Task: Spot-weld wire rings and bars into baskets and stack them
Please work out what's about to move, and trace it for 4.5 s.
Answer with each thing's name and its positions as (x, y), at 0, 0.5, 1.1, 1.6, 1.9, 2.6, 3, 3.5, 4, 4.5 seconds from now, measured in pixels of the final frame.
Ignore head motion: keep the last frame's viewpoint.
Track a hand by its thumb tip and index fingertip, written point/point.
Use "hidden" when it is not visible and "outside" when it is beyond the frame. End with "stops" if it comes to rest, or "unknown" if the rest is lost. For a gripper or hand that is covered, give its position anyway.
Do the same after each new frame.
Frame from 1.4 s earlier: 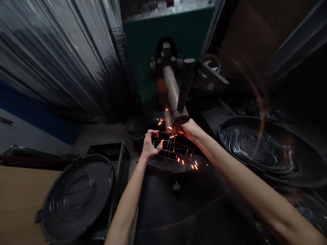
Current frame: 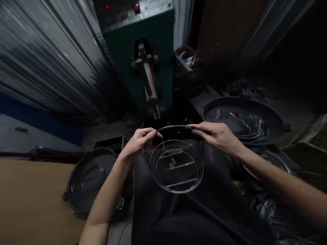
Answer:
round wire basket with arched handle: (175, 162) (182, 197) (176, 178) (173, 168) (172, 168) (171, 167) (168, 164) (172, 161) (160, 149) (168, 128)
left hand: (158, 131)/(161, 137) (162, 151)/(167, 144) (154, 128)/(157, 126) (151, 121)/(153, 121) (151, 121)/(153, 122) (150, 121)/(152, 123) (148, 121)/(151, 123) (139, 135)/(143, 135) (142, 148)/(146, 148) (143, 133)/(146, 135)
right hand: (192, 131)/(186, 126) (186, 147)/(179, 143) (171, 125)/(164, 122) (166, 119)/(162, 118) (164, 119)/(164, 119) (163, 118)/(166, 119) (164, 117)/(167, 121) (179, 123)/(178, 126) (227, 138)/(222, 136) (249, 152)/(250, 156)

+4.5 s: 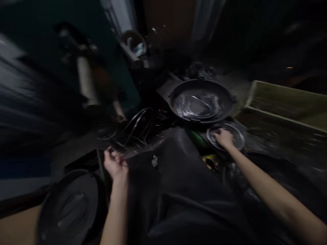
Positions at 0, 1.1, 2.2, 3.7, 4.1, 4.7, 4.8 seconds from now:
round wire basket with arched handle: (135, 133) (109, 146) (111, 145) (136, 148) (138, 148) (129, 143) (125, 144)
short wire piece: hidden (121, 129) (127, 129) hidden hidden hidden hidden
left hand: (106, 149)/(111, 149) (89, 159)/(99, 152) (89, 153)/(98, 149) (116, 158)/(124, 156) unknown
right hand: (213, 132)/(215, 135) (118, 131)/(125, 130) (125, 129)/(129, 129) (153, 166)/(149, 168) (159, 165)/(154, 165) (221, 135)/(225, 135) (221, 135)/(228, 134)

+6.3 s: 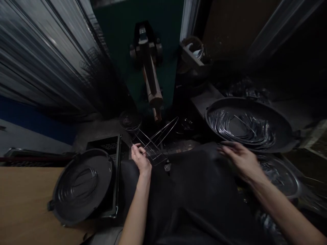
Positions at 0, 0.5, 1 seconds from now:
short wire piece: (222, 146) (165, 126) (163, 126)
left hand: (134, 144)/(140, 145) (128, 143)/(135, 145) (127, 140)/(135, 142)
right hand: (222, 148)/(226, 145) (165, 127)/(169, 127) (163, 128)/(167, 127)

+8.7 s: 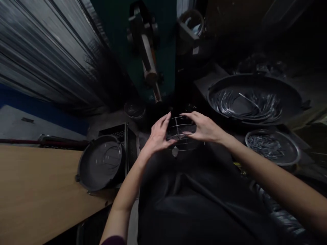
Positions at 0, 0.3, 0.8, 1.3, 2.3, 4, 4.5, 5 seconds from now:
round wire basket: (180, 133) (175, 133) (176, 138) (185, 133) (176, 136) (159, 106) (158, 104) (164, 107)
U-shaped wire bar: hidden hidden (243, 101) (249, 91) (179, 104) (165, 97) (163, 99) (169, 101)
left hand: (177, 141)/(170, 115) (172, 139)/(169, 122) (166, 139)/(167, 130) (174, 135)/(171, 118) (175, 139)/(169, 126) (156, 110)/(143, 97) (155, 109)/(150, 102) (144, 134)/(133, 126)
right hand: (185, 131)/(181, 115) (181, 138)/(177, 121) (245, 111)/(242, 110) (254, 84)/(252, 85) (173, 110)/(172, 114) (153, 87)/(159, 89) (153, 87)/(154, 88) (240, 110)/(239, 109)

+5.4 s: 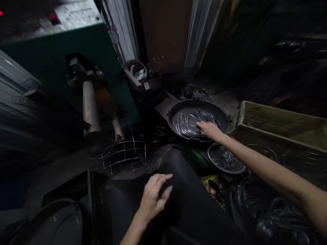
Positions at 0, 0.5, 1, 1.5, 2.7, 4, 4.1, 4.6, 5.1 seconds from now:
round wire basket: (124, 157) (124, 157) (124, 160) (123, 161) (129, 164) (153, 201) (151, 201) (142, 208) (147, 203)
U-shaped wire bar: (133, 140) (133, 140) (126, 141) (117, 144) (126, 139) hidden hidden hidden hidden
U-shaped wire bar: (195, 120) (167, 127) (130, 124) (120, 144) (129, 137) (148, 159) (137, 162) (142, 169) (149, 175)
left hand: (169, 187)/(172, 176) (169, 157)/(176, 159) (113, 173)/(97, 154) (110, 164)/(89, 154) (118, 167)/(98, 156) (132, 171)/(141, 165) (133, 173)/(143, 170) (125, 164)/(134, 162) (135, 155)/(141, 154)
right hand: (199, 126)/(197, 126) (165, 105)/(163, 107) (126, 124)/(127, 125) (108, 132)/(115, 131) (123, 129)/(123, 129) (137, 148)/(137, 147) (136, 151)/(135, 146) (144, 208)/(148, 213) (160, 203)/(164, 206)

